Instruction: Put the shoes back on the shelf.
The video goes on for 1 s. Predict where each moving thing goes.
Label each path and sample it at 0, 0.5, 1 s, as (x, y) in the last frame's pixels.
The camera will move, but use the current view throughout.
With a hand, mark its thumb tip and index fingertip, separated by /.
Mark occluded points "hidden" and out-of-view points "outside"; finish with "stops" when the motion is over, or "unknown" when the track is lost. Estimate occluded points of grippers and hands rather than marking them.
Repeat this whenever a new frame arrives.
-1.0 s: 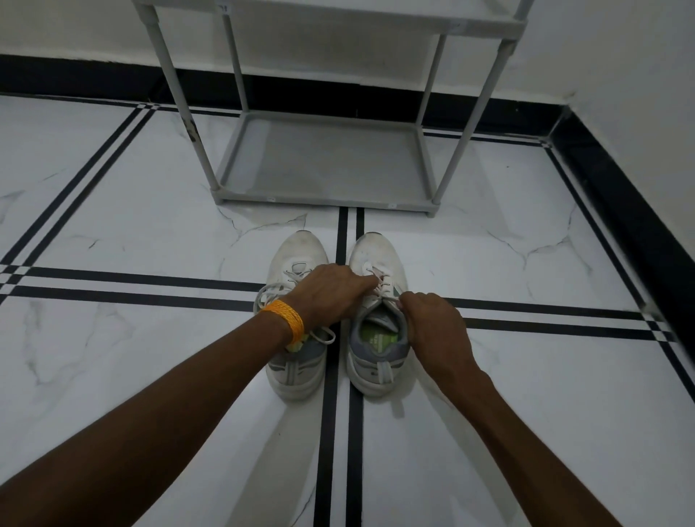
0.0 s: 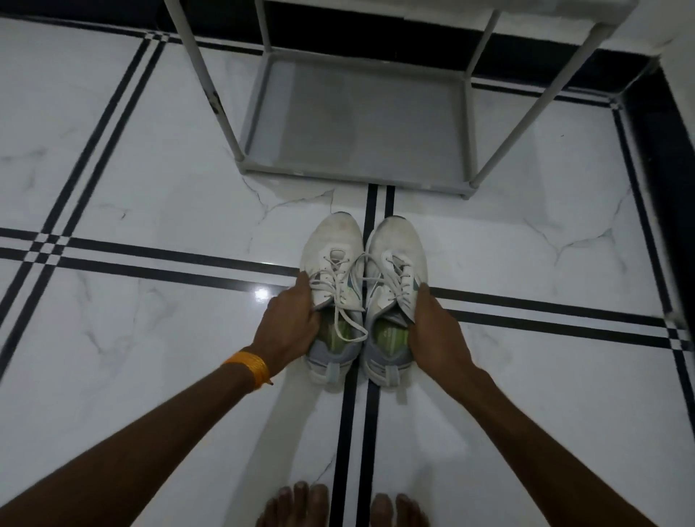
white left sneaker: (333, 299) (400, 12) outside
white right sneaker: (392, 300) (577, 39) outside
left hand: (318, 303)/(313, 274) (357, 42)/outside outside
right hand: (415, 328)/(425, 282) (646, 131)/(679, 8) outside

